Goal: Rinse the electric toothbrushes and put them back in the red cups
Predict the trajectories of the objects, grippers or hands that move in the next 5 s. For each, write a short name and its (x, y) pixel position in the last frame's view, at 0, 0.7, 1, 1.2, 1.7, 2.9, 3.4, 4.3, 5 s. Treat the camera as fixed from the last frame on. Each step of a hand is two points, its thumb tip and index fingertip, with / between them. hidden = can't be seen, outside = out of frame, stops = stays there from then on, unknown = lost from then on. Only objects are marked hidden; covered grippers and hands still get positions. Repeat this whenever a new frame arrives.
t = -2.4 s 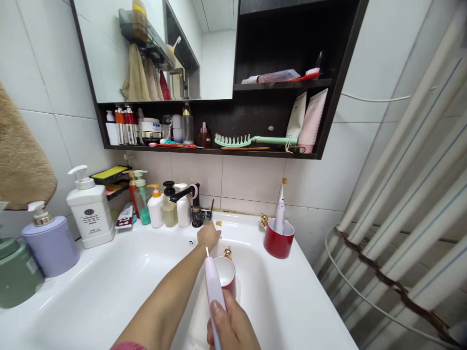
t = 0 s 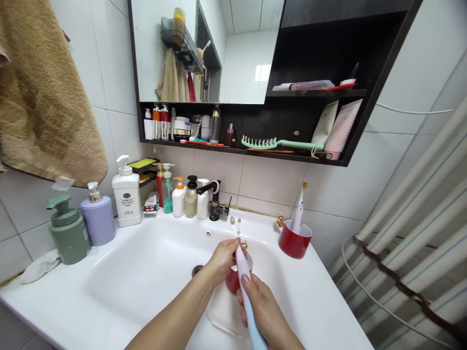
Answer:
pink-and-blue electric toothbrush handle: (247, 295) (246, 298) (245, 298) (245, 297) (246, 297) (249, 298) (256, 288) (260, 227) (269, 214)
red cup with gold ornament: (235, 275) (235, 275) (235, 275) (235, 275) (235, 275) (235, 275) (235, 275) (257, 245) (267, 230)
white brush head with tan bristles: (233, 228) (235, 226) (234, 226) (234, 225) (233, 224) (236, 224) (253, 216) (268, 192) (276, 186)
left hand: (242, 238)/(244, 249) (243, 236)/(244, 247) (242, 235)/(244, 245) (240, 233)/(244, 244) (239, 233)/(244, 243) (242, 236)/(247, 245) (240, 243)/(240, 245) (256, 249)/(255, 244) (267, 230)/(266, 227)
right hand: (242, 272)/(240, 287) (242, 272)/(239, 287) (241, 272)/(239, 289) (242, 272)/(238, 289) (242, 272)/(239, 289) (242, 272)/(241, 287) (254, 262)/(250, 268) (257, 218)/(256, 220) (269, 207)/(270, 204)

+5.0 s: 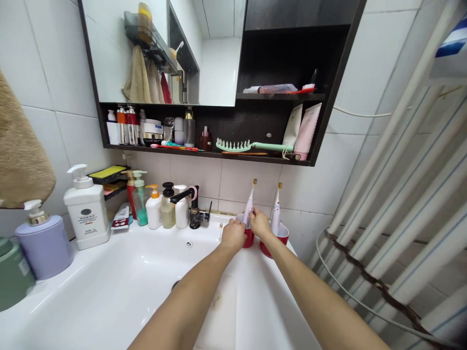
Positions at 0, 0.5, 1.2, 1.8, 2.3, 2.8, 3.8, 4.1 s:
pink cartoon-print electric toothbrush handle: (275, 221) (275, 221) (275, 221) (275, 221) (276, 218) (280, 225) (208, 265) (205, 255)
red cup with gold ornament: (276, 240) (276, 240) (276, 240) (276, 240) (273, 239) (275, 244) (218, 288) (218, 288)
white brush head with yellow bristles: (279, 193) (279, 193) (279, 193) (279, 193) (277, 189) (288, 196) (201, 229) (170, 217)
left hand: (246, 235)/(245, 231) (250, 220)/(235, 194) (208, 252)/(216, 289) (212, 271)/(230, 303) (221, 276)/(229, 300) (216, 272)/(220, 291) (207, 263)/(208, 258) (190, 244)/(191, 242)
right hand: (247, 211)/(248, 207) (253, 221)/(266, 195) (276, 238)/(276, 270) (317, 284)/(314, 298) (286, 255)/(293, 246) (277, 242)/(282, 246) (215, 299)/(218, 298) (218, 286)/(223, 266)

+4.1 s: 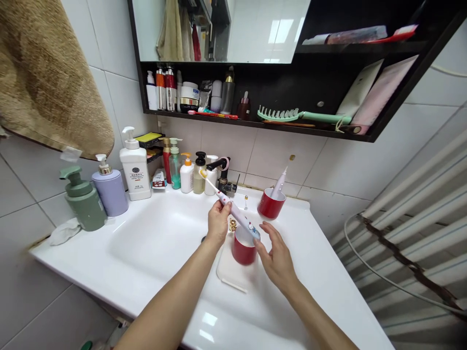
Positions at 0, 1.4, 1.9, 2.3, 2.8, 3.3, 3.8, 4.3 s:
pink cartoon-print electric toothbrush handle: (240, 217) (248, 243) (248, 243) (253, 240) (253, 240) (253, 248) stops
white brush head with yellow bristles: (209, 181) hidden (243, 200) stops
white brush head with dark yellow bristles: (246, 202) (246, 202) (246, 202) (250, 199) (228, 197) (225, 199) (225, 201) (233, 198)
right hand: (257, 240)/(259, 226) (253, 254)/(245, 253) (254, 258)/(247, 256) (258, 252)/(247, 246) (260, 250)/(252, 253) (253, 247)/(249, 255) (252, 250)/(247, 257) (254, 248)/(248, 249)

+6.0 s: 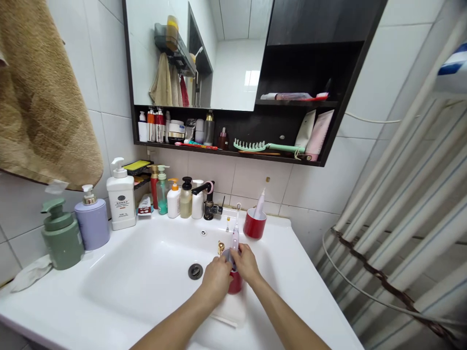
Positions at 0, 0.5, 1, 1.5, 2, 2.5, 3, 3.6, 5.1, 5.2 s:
pink-and-blue electric toothbrush handle: (259, 210) (259, 210) (259, 210) (256, 220) (240, 251) (253, 275) (245, 273) (242, 283) (243, 270) (242, 270)
pink cartoon-print electric toothbrush handle: (235, 248) (285, 233) (287, 220) (296, 222) (292, 222) stops
red cup with gold ornament: (255, 224) (255, 224) (255, 224) (254, 237) (237, 277) (232, 274) stops
red cup with gold ornament: (233, 275) (284, 257) (287, 239) stops
white brush head with tan bristles: (266, 186) (266, 186) (266, 186) (266, 194) (246, 218) (232, 215) (224, 226) (220, 227) hidden hidden
white brush head with dark yellow bristles: (238, 214) (292, 197) (294, 192) (306, 196) (302, 195) stops
left hand: (229, 278)/(235, 278) (283, 257)/(285, 259) (284, 230)/(288, 230) (250, 240)/(254, 238) (231, 280)/(239, 276) (232, 231)/(237, 232) (232, 235)/(234, 240) (226, 234)/(228, 239) (239, 223)/(238, 223) (237, 223)/(236, 222)
right hand: (233, 247)/(232, 250) (282, 227)/(280, 236) (286, 218)/(285, 218) (295, 216)/(298, 212) (235, 249)/(235, 251) (245, 258)/(243, 262) (238, 267)/(236, 270) (233, 266)/(234, 278) (241, 264)/(236, 265) (241, 265)/(236, 263)

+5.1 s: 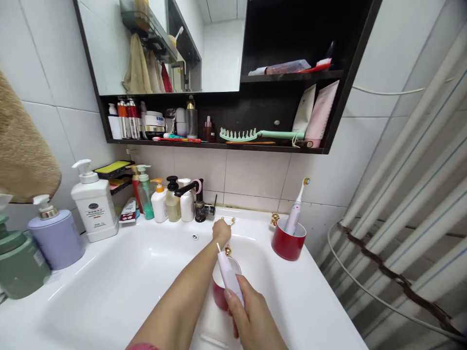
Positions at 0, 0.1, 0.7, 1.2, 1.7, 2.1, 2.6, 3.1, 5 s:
pink-and-blue electric toothbrush handle: (232, 290) (232, 289) (232, 292) (230, 317) (232, 319) (234, 319) (234, 319) (235, 321) (232, 275)
white brush head with tan bristles: hidden hidden (217, 221) (206, 236) (208, 236) (210, 235) (215, 235) (215, 235) hidden
left hand: (232, 226)/(231, 226) (230, 225)/(229, 224) (220, 228)/(221, 225) (211, 243)/(210, 245) (216, 243)/(213, 247) (220, 245)/(215, 250) (224, 246)/(226, 255) (224, 246)/(226, 255) unknown
right hand: (227, 287)/(222, 285) (227, 288)/(222, 282) (227, 287)/(221, 286) (222, 303)/(218, 308) (222, 296)/(219, 305) (224, 294)/(220, 298) (225, 289)/(223, 302) (222, 291)/(218, 294) (220, 288)/(225, 276)

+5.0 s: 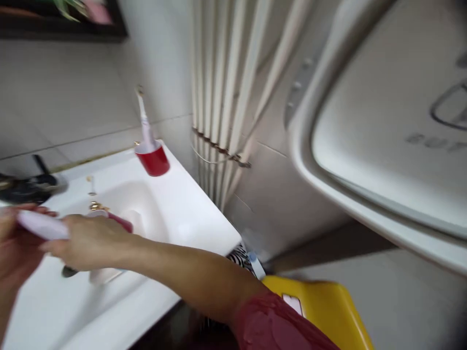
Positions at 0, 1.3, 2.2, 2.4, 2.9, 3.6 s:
pink-and-blue electric toothbrush handle: (62, 230) hidden (114, 192) (65, 193) (91, 173) (96, 144)
red cup with gold ornament: (117, 224) (117, 224) (117, 224) (116, 233) (124, 193) (127, 166)
white brush head with tan bristles: hidden hidden (142, 114) (50, 107) (59, 127) (67, 103)

